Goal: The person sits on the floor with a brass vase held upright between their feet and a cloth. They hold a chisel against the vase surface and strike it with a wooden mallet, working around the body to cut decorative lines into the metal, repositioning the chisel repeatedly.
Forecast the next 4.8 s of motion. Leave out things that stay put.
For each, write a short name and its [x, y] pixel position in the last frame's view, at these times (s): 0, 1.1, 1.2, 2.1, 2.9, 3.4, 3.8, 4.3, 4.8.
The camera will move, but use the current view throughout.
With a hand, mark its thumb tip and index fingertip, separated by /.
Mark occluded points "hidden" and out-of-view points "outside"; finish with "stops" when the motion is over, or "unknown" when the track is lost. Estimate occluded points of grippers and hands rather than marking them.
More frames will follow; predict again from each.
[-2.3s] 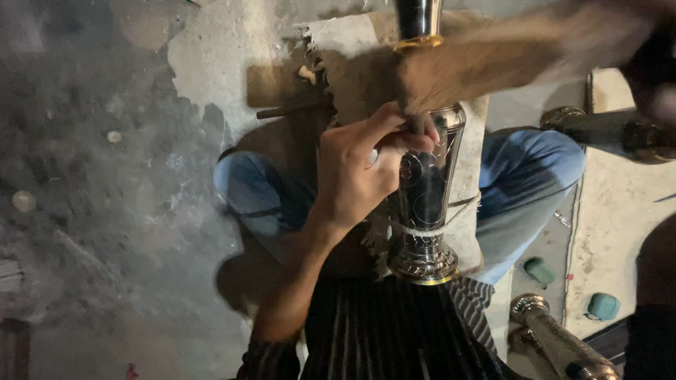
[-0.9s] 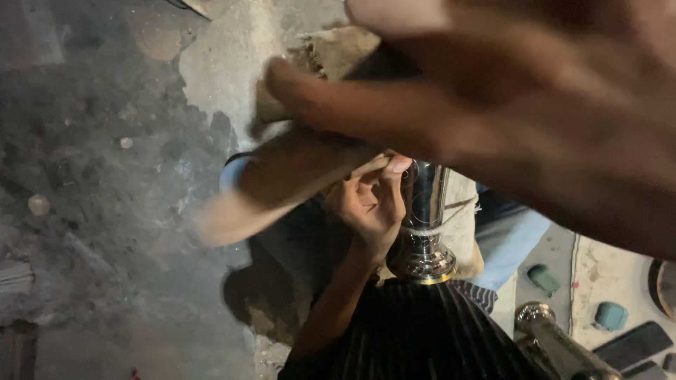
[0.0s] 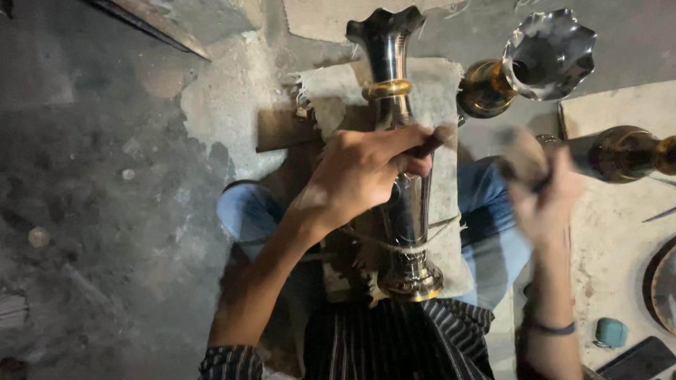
metal chisel: [429, 145] [451, 168] [447, 166] [433, 139] [412, 162] [389, 179] [373, 191] [343, 173] [318, 198]
wooden mallet stick: [528, 160] [588, 164] [532, 164] [627, 94] [496, 118] [418, 112] [305, 181] [540, 153] [479, 246]
left hand: [415, 156]/[431, 138] [436, 163]/[455, 158] [436, 164]/[454, 155] [423, 155]/[429, 141] [399, 173]/[431, 143] [388, 173]/[401, 176] [380, 190]/[383, 187] [362, 185]/[353, 174] [335, 206]/[323, 197]
right hand: [514, 174]/[536, 150] [544, 170]/[600, 135] [545, 191]/[555, 154] [565, 107]/[614, 44] [525, 137]/[520, 72] [514, 128]/[484, 84] [393, 117]/[355, 110] [544, 173]/[557, 117] [480, 200]/[503, 192]

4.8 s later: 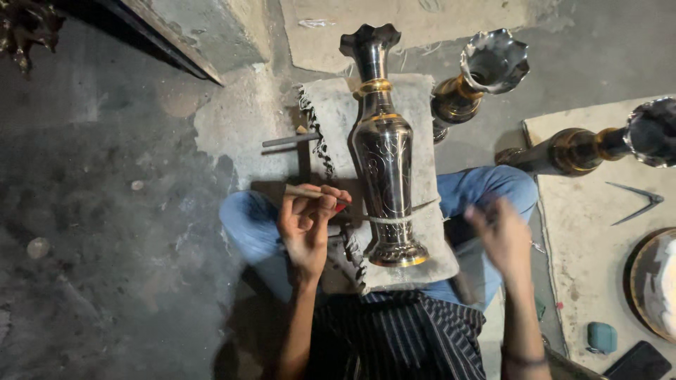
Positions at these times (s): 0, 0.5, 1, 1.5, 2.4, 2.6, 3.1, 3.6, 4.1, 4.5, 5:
metal chisel: [315, 194] [310, 200] [317, 177] [304, 188] [316, 136] [326, 87] [334, 88] [424, 111] [458, 125] [466, 148] [464, 168]
wooden mallet stick: [467, 253] hidden hidden hidden [514, 142] [443, 104] [397, 97] [528, 142] [584, 135] [548, 163] [518, 187]
dark brass vase with fluted rim: [382, 153] [382, 153] [382, 153] [382, 153] [382, 153] [383, 142] stops
dark brass vase with fluted rim: [465, 93] [476, 79] [560, 40] [562, 48] stops
left hand: [330, 201]/[320, 194] [325, 206]/[316, 199] [332, 181]/[322, 174] [317, 191]/[307, 185] [330, 137]/[323, 128] [343, 86]/[336, 77] [353, 87]/[348, 80] [430, 136]/[436, 103] [437, 146]/[468, 108] [437, 161]/[476, 130] [431, 170]/[475, 154]
right hand: [464, 209]/[485, 202] [461, 61]/[481, 36] [553, 3]/outside [511, 100]/[573, 61] [475, 172]/[502, 144] [417, 142]/[431, 116] [394, 148]/[427, 105] [464, 176]/[490, 156] [530, 157]/[579, 119] [501, 186]/[558, 157] [502, 207]/[526, 174]

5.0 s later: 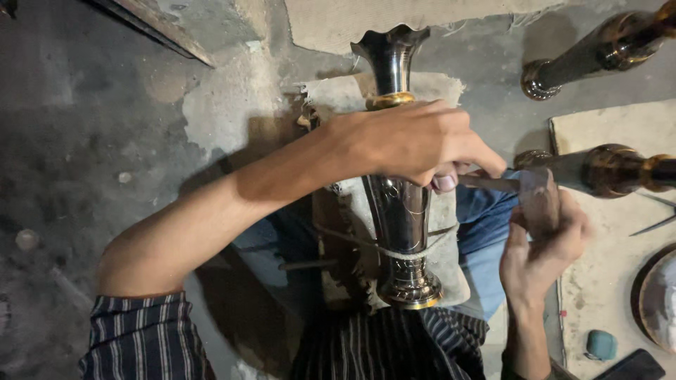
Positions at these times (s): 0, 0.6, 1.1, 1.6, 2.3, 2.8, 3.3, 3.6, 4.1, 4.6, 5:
metal chisel: [484, 183] [483, 176] [467, 153] [436, 133] [379, 151] [380, 162] [329, 125] [435, 137] [457, 153] [474, 171] [470, 179]
wooden mallet stick: [540, 203] [544, 195] [599, 152] [603, 56] [344, 71] [381, 133] [571, 117] [532, 159] [619, 159] [537, 178] [538, 187]
left hand: [446, 181]/[498, 169] [442, 178]/[495, 160] [439, 144]/[475, 134] [425, 149]/[435, 133] [387, 163]/[392, 153] [396, 167]/[389, 164] [355, 135]/[343, 117] [436, 159]/[441, 144] [444, 168]/[462, 147] [440, 168]/[482, 155] [437, 180]/[488, 161]
right hand: [517, 218]/[551, 191] [522, 217]/[551, 187] [552, 170]/[614, 131] [526, 99]/[546, 25] [474, 74]/[439, 20] [466, 74]/[390, 69] [470, 145]/[521, 100] [489, 187]/[513, 174] [533, 169]/[624, 128] [524, 192]/[555, 163] [534, 200]/[560, 185]

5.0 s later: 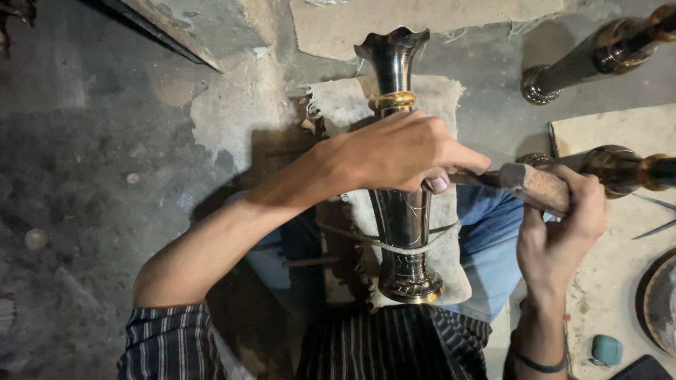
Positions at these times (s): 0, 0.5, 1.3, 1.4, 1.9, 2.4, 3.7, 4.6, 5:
metal chisel: [470, 178] [471, 174] [444, 153] [430, 150] [428, 146] [452, 151] [400, 147] [379, 164] [375, 175]
wooden mallet stick: [539, 188] [623, 184] [613, 88] [572, 80] [571, 150] [606, 113] [542, 84] [338, 140] [352, 144]
left hand: [438, 180]/[488, 160] [434, 163]/[476, 158] [417, 157]/[438, 143] [415, 162]/[429, 144] [426, 157]/[434, 144] [430, 163]/[453, 138] [401, 158]/[405, 153] [401, 169]/[393, 170] [398, 174]/[392, 173]
right hand: [535, 201]/[560, 185] [548, 186]/[630, 155] [528, 102]/[574, 40] [517, 117]/[541, 22] [478, 148]/[543, 97] [551, 137]/[580, 89] [480, 135]/[521, 91] [414, 92]/[339, 89] [478, 101]/[390, 86]

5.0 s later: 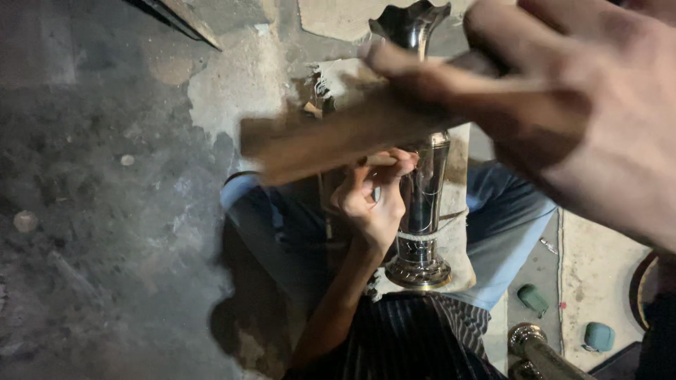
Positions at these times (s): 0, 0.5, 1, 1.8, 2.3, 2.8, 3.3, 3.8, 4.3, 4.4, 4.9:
metal chisel: [382, 160] [402, 141] [475, 169] [470, 169] [457, 154] [404, 152] [378, 166] [470, 156] [475, 159] [474, 160] [465, 148]
wooden mallet stick: [364, 127] [562, 169] [605, 148] [598, 163] [604, 87] [407, 116] [348, 137] [574, 110] [624, 162] [573, 153] [631, 170]
left hand: [406, 160]/[400, 159] [414, 158]/[407, 143] [444, 163]/[484, 155] [441, 171]/[475, 162] [423, 170]/[446, 148] [409, 159]/[411, 158] [401, 167]/[395, 161] [442, 158]/[470, 137] [437, 156]/[476, 146] [430, 156]/[473, 149] [440, 156]/[466, 132]
right hand: [497, 84]/[408, 66] [478, 167]/[516, 155] [537, 167]/[591, 138] [557, 165]/[595, 136] [544, 145]/[545, 99] [508, 118]/[448, 63] [476, 111]/[391, 97] [523, 154]/[564, 110] [571, 172]/[577, 156] [562, 186]/[593, 152] [572, 191]/[600, 140]

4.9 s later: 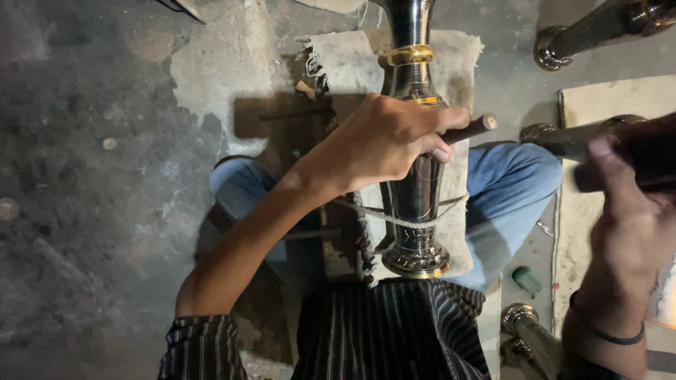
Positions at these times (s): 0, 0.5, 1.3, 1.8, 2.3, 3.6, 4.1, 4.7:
metal chisel: [467, 130] [476, 147] [467, 157] [458, 155] [429, 151] [376, 152] [367, 170] [385, 142]
wooden mallet stick: [639, 153] [622, 169] [596, 157] [624, 136] [518, 139] [330, 115] [279, 147] [578, 129]
left hand: [440, 139]/[468, 113] [440, 144]/[481, 129] [432, 149]/[477, 137] [424, 156]/[456, 146] [423, 161]/[437, 152] [389, 160]/[392, 154] [393, 168]/[382, 166] [398, 157]/[395, 142]
right hand: [575, 174]/[608, 122] [561, 166]/[595, 145] [549, 172]/[621, 119] [565, 175]/[571, 134] [543, 169]/[561, 93] [440, 85]/[351, 61] [336, 90]/[245, 97] [480, 126]/[551, 85]

